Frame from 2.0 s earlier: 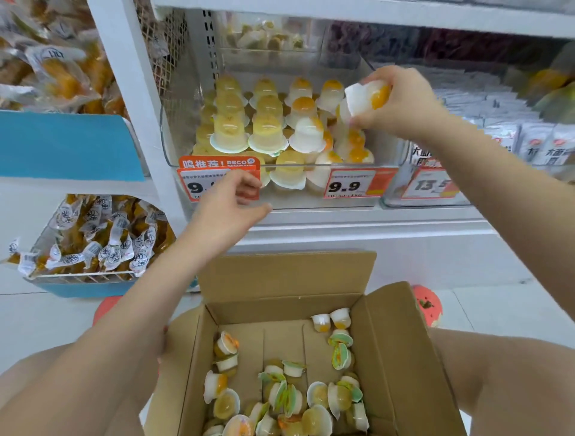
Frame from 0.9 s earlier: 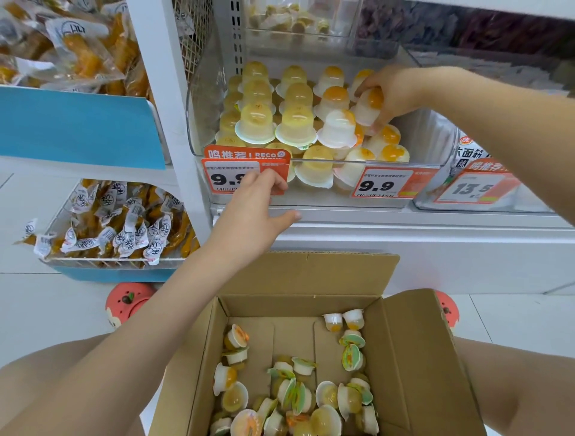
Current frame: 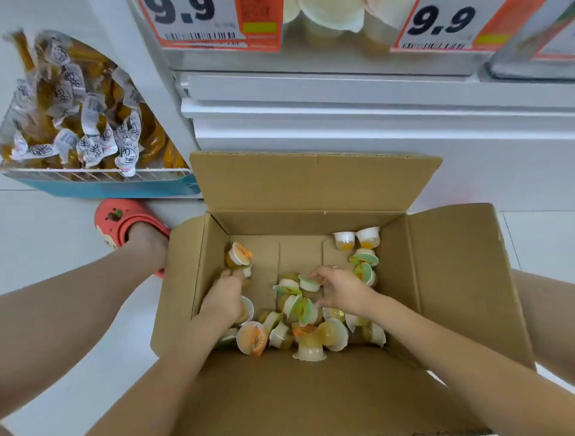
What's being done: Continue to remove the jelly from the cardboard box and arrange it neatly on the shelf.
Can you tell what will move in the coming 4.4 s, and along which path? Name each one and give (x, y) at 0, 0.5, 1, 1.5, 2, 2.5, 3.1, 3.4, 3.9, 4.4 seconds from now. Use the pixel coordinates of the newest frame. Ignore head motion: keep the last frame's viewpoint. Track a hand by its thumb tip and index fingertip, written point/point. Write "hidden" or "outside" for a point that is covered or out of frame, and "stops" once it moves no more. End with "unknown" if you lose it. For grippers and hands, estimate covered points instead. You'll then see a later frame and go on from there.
orange and white jelly cup: (238, 255) (235, 246) (266, 254) (384, 212) (407, 200) (389, 191) (458, 125) outside outside outside
orange and white jelly cup: hidden hidden hidden (320, 209) (389, 205) (409, 217) (479, 103) outside hidden hidden
left hand: (230, 298)/(244, 275) (229, 323)/(234, 291) (234, 286)/(240, 263) (295, 221)/(316, 163) (346, 209)/(360, 136) (391, 186)/(362, 170) (365, 96)/(366, 129) (292, 96)/(281, 60) (275, 100)/(268, 70) (281, 114)/(284, 81)
right hand: (317, 305)/(309, 277) (224, 267)/(234, 239) (261, 270)/(271, 248) (348, 237)/(357, 157) (342, 249)/(340, 123) (328, 239)/(328, 138) (384, 170)/(396, 70) outside outside outside

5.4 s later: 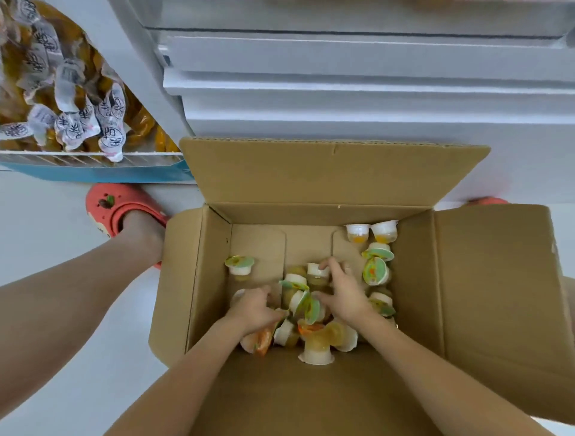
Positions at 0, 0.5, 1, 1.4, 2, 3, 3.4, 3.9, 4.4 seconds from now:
green-lidded yellow jelly cup: (317, 271) (314, 251) (310, 245) (343, 223) (488, 78) hidden outside outside outside
green-lidded yellow jelly cup: (298, 302) (279, 302) (284, 279) (285, 231) (351, 107) hidden hidden hidden hidden
left hand: (286, 313)/(273, 295) (280, 296)/(285, 289) (295, 288)/(297, 269) (315, 267)/(300, 205) (430, 173)/outside (231, 41)/outside (209, 60)/outside (197, 85)/outside (249, 297)/(272, 271)
right hand: (316, 292)/(318, 270) (314, 265)/(326, 258) (313, 253)/(310, 234) (350, 220)/(341, 197) (464, 75)/(402, 31) unknown

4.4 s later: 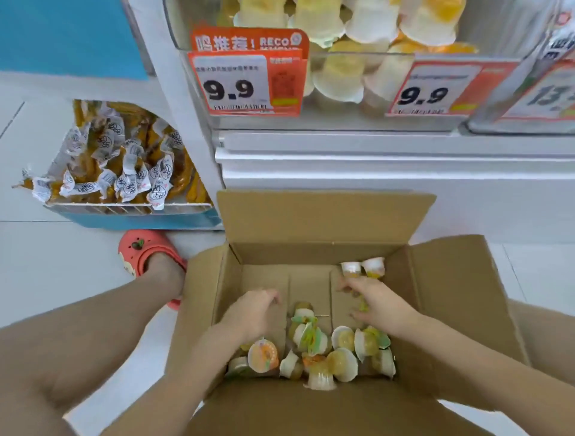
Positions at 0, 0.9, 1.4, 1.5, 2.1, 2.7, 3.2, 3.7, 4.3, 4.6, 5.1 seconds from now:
green-lidded yellow jelly cup: (304, 315) (318, 298) (358, 246) (376, 232) (392, 178) (397, 192) (393, 110) outside outside stops
green-lidded yellow jelly cup: (304, 335) (302, 325) (306, 235) (319, 222) (352, 200) (342, 195) (333, 127) hidden hidden hidden hidden
left hand: (260, 321)/(279, 299) (302, 330)/(304, 312) (324, 268)/(332, 231) (347, 252)/(358, 207) (367, 179)/(392, 171) (391, 227)/(387, 191) (383, 161)/(367, 130) (289, 142)/(271, 88) (288, 155)/(272, 93) (295, 188)/(287, 136) (258, 330)/(270, 313)
right hand: (350, 315)/(337, 291) (311, 316)/(312, 294) (350, 273)/(370, 238) (357, 259)/(385, 217) (372, 217)/(361, 155) (369, 248)/(344, 160) (355, 156)/(344, 85) outside outside outside (353, 333)/(341, 311)

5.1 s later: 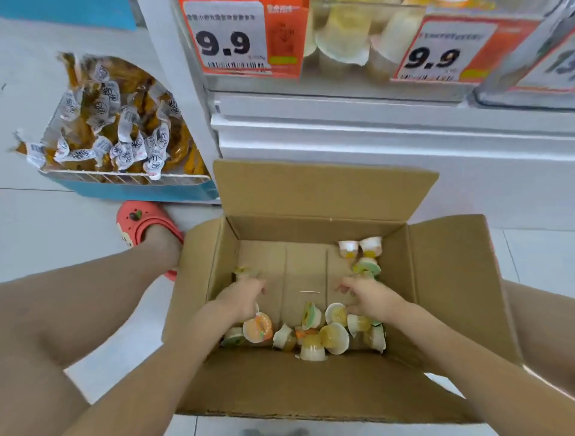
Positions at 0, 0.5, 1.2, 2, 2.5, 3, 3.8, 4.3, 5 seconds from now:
green-lidded yellow jelly cup: (333, 338) (328, 333) (342, 270) (363, 116) (382, 126) (394, 151) outside outside outside
green-lidded yellow jelly cup: (311, 316) (314, 315) (312, 249) (322, 143) (333, 152) (342, 174) outside hidden hidden
left hand: (253, 302)/(265, 287) (309, 323)/(314, 299) (317, 268)/(311, 243) (350, 187)/(335, 94) (386, 196)/(352, 94) (392, 209)/(362, 95) (272, 115)/(272, 49) (261, 112)/(275, 53) (280, 203)/(284, 177)
right hand: (346, 308)/(336, 287) (327, 340)/(328, 332) (339, 273)/(339, 262) (355, 137)/(353, 87) (372, 140)/(356, 96) (374, 170)/(349, 133) outside (211, 328)/(203, 278) (376, 136)/(362, 99)

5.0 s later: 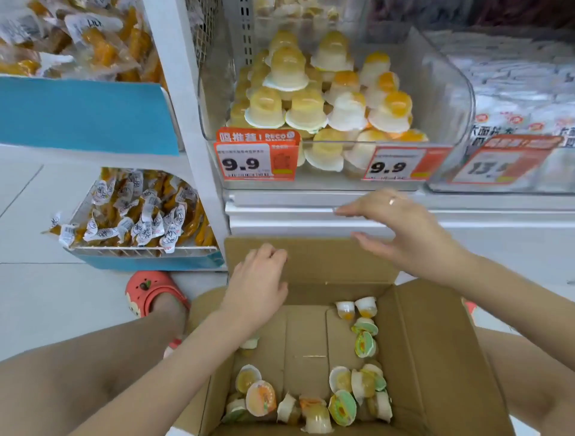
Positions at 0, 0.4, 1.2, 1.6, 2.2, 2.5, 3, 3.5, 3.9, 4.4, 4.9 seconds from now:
green-lidded yellow jelly cup: (342, 407) (342, 407) (335, 409) (340, 380) (351, 319) (366, 261) (367, 246) (366, 247) (404, 66) (334, 49) (331, 70)
green-lidded yellow jelly cup: (250, 343) (250, 343) (253, 337) (258, 341) (310, 302) (319, 263) (332, 246) (332, 251) (363, 82) (329, 82) hidden
left hand: (282, 273)/(285, 251) (257, 372)/(273, 359) (264, 341)/(244, 338) (268, 349)/(252, 341) (309, 325)/(311, 290) (332, 289)/(326, 252) (357, 270)/(344, 237) (358, 254)/(351, 243) (304, 191)/(292, 184) (281, 194)/(277, 172) (275, 202)/(274, 176)
right hand: (353, 224)/(340, 199) (363, 379)/(342, 362) (344, 404)/(327, 380) (339, 407)/(325, 380) (354, 337)/(347, 304) (359, 284)/(352, 242) (350, 281)/(334, 221) (347, 275)/(332, 223) (366, 87)/(378, 45) (318, 84)/(335, 28) (327, 85)/(336, 30)

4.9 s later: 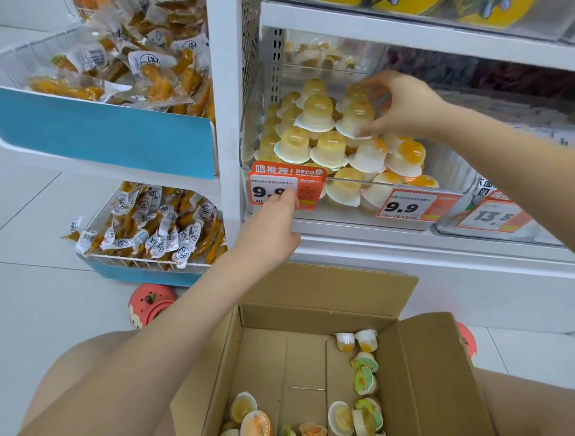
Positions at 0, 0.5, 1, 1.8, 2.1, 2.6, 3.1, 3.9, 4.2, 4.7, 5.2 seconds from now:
orange and white jelly cup: (367, 340) (367, 340) (365, 338) (361, 352) (358, 354) (339, 307) (363, 256) (375, 264) (373, 269) (374, 272) (453, 164)
orange and white jelly cup: (255, 424) (255, 424) (261, 427) outside outside (312, 326) (331, 255) (346, 265) (344, 269) (344, 275) (417, 165)
left hand: (295, 229)/(297, 206) (290, 331)/(296, 312) outside/(264, 408) (253, 435)/(263, 422) outside/(262, 421) (311, 327)/(317, 321) (325, 236)/(346, 245) (366, 280)/(362, 245) (369, 285)/(359, 256) (373, 297)/(358, 256) (337, 245)/(336, 220)
right hand: (352, 132)/(362, 87) (376, 319)/(373, 305) (355, 360)/(369, 336) (352, 365)/(362, 348) (349, 369)/(359, 350) (342, 333)/(337, 302) (348, 279)/(353, 245) (352, 295)/(349, 238) (352, 303)/(345, 249) (356, 302)/(342, 252) (421, 179)/(423, 144)

